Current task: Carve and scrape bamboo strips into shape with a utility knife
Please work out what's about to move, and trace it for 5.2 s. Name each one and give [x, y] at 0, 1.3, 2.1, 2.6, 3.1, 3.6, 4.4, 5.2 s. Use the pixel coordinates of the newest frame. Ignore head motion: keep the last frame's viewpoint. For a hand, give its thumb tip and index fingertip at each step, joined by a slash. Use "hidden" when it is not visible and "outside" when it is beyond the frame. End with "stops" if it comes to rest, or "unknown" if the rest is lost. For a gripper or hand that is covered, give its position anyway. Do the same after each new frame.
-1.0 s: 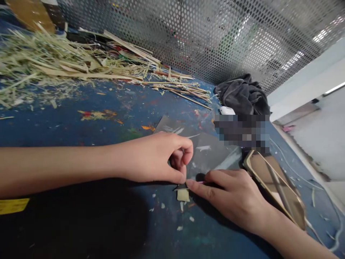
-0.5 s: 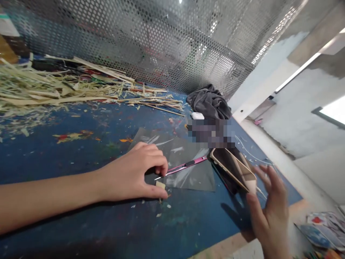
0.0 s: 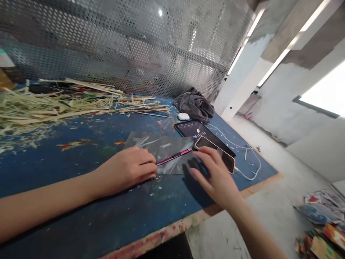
small pale bamboo piece: hidden [144, 147] [145, 146] [143, 150] [135, 163] [137, 165] [138, 163] [138, 160]
pink utility knife: [175, 156] [175, 156] [175, 156] [160, 162] [156, 150] [154, 159] [156, 166] [223, 140]
left hand: [156, 174]/[154, 174] [144, 152]/[146, 149] [143, 147]/[144, 151] [144, 151]/[145, 149] [136, 158]/[135, 160] [138, 159]/[135, 162] [138, 158]/[134, 163] [137, 156]/[132, 159]
right hand: [195, 171]/[193, 156] [142, 149]/[145, 155] [147, 142]/[148, 151] [154, 162]/[155, 154] [158, 153]/[151, 152] [153, 159]/[153, 161] [154, 164]/[153, 166] [202, 155]/[211, 143]

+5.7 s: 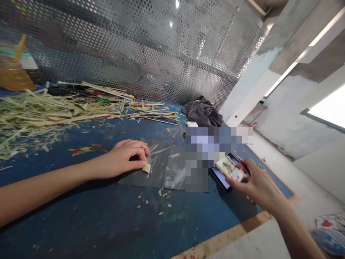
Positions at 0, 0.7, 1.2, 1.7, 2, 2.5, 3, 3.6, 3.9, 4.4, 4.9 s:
small pale bamboo piece: [146, 168] [147, 167] [147, 168] [148, 168] [147, 168] [146, 177] [146, 181] [147, 178] [147, 177] [146, 178] [145, 180]
pink utility knife: [242, 164] [218, 144] hidden hidden hidden [158, 171] [164, 172] [169, 172] [168, 176] [167, 177] [164, 178]
smartphone in a beige case: [232, 171] [195, 174] [195, 174] [205, 152] [200, 148] [198, 150] stops
left hand: [147, 164]/[142, 166] [148, 163]/[142, 166] [147, 163]/[143, 166] [147, 163]/[143, 166] [146, 164]/[143, 167] [146, 173]/[145, 174] [147, 174]/[144, 176] [147, 172]/[143, 176] [144, 173]/[141, 177] stops
right hand: [226, 177]/[240, 174] [211, 148]/[216, 151] [203, 163]/[211, 162] [196, 154]/[210, 151] [206, 135]/[216, 140] [160, 173]/[165, 174] [163, 177]/[151, 169] [172, 173]/[155, 170] [171, 178]/[151, 175] [170, 180]/[149, 176] [171, 184]/[148, 176]

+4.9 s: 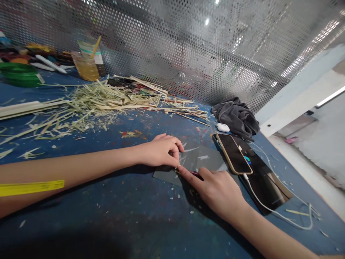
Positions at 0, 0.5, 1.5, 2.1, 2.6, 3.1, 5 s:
small pale bamboo piece: [176, 170] [178, 170] [177, 171] [178, 171] [178, 169] [178, 167] [169, 136]
pink utility knife: [195, 173] [198, 169] [197, 172] [272, 162] hidden hidden [311, 140]
smartphone in a beige case: [234, 154] [234, 154] [234, 154] [234, 154] [236, 149] [295, 167] [316, 175]
scratched dark gray sheet: [194, 168] [194, 168] [194, 168] [194, 168] [194, 168] [194, 168] [163, 119]
left hand: [176, 164]/[173, 167] [176, 164]/[174, 167] [182, 166]/[179, 168] [182, 166]/[178, 167] [182, 167]/[178, 167] [182, 166]/[179, 166] [173, 132]/[176, 122]
right hand: [200, 181]/[179, 167] [202, 175]/[184, 165] [196, 178]/[181, 172] [276, 170]/[269, 170] [222, 152]/[240, 147] [282, 165]/[300, 170] [294, 142]/[284, 139]

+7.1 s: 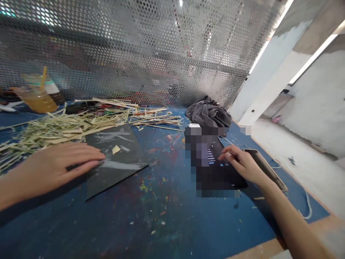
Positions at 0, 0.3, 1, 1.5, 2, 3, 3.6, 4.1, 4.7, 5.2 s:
small pale bamboo piece: [116, 150] [116, 150] [116, 150] [116, 150] [162, 180] [162, 185] [162, 186] [162, 177] [161, 182] [164, 186]
pink utility knife: [229, 155] [225, 159] [229, 160] [230, 159] [225, 157] [222, 158] [236, 150] [240, 151] [234, 156] [233, 154]
scratched dark gray sheet: [113, 158] [123, 165] [159, 186] [161, 192] stops
left hand: [100, 172]/[108, 164] [111, 189]/[126, 179] outside/[185, 216] [154, 184]/[166, 172] [157, 188]/[165, 182] [157, 189]/[162, 188] [158, 188]/[161, 187] [159, 181]/[155, 182] [159, 184]/[151, 186] [159, 185]/[156, 186]
right hand: [226, 155]/[223, 154] [226, 159]/[220, 160] [229, 160]/[222, 160] [231, 160]/[223, 158] [223, 158]/[218, 156] [223, 160]/[215, 157] [232, 152]/[227, 148] [236, 148]/[235, 145] [230, 156]/[227, 155] [228, 154]/[225, 155]

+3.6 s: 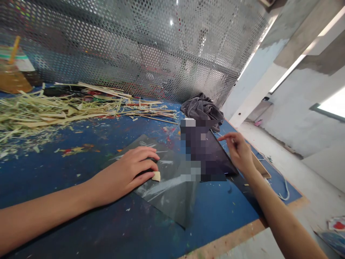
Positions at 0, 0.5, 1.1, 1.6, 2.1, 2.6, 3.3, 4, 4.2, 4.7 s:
small pale bamboo piece: [156, 176] [157, 167] [156, 172] [159, 176] [157, 181] [155, 174] [183, 191] [188, 162] stops
pink utility knife: [229, 140] [233, 141] [228, 146] [226, 144] [224, 147] [223, 144] [224, 141] [202, 162] [204, 161] [216, 139]
left hand: [154, 174]/[157, 175] [156, 167]/[152, 169] [156, 170]/[147, 174] [156, 172]/[153, 173] [155, 177]/[154, 181] [154, 171]/[150, 175] [185, 202]/[189, 206] [188, 165]/[188, 159] [190, 163]/[191, 161] [191, 163]/[191, 162]
right hand: [226, 142]/[222, 139] [230, 138]/[229, 136] [224, 146]/[221, 145] [222, 145]/[219, 145] [221, 148]/[218, 148] [219, 145]/[217, 145] [219, 142]/[217, 143] [199, 162]/[205, 164] [205, 156]/[208, 159] [212, 140]/[208, 143]

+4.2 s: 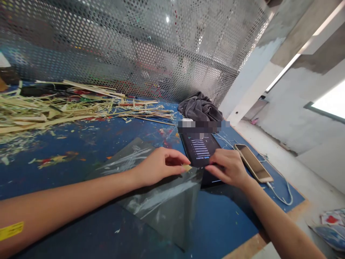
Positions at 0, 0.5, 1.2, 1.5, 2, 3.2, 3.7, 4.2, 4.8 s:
small pale bamboo piece: [187, 168] [187, 169] [187, 169] [188, 167] [188, 178] [184, 178] [183, 181] stops
pink utility knife: [205, 167] [216, 142] [217, 145] [217, 145] [204, 177] [213, 154] [213, 152] stops
left hand: [189, 172]/[190, 169] [191, 171]/[190, 169] [189, 171]/[190, 169] [188, 169]/[190, 167] [188, 176]/[192, 175] [185, 173]/[189, 177] stops
right hand: [206, 163]/[209, 165] [212, 143]/[208, 146] [210, 146]/[208, 152] [213, 147]/[210, 152] [202, 180]/[205, 180] [212, 154]/[212, 158] stops

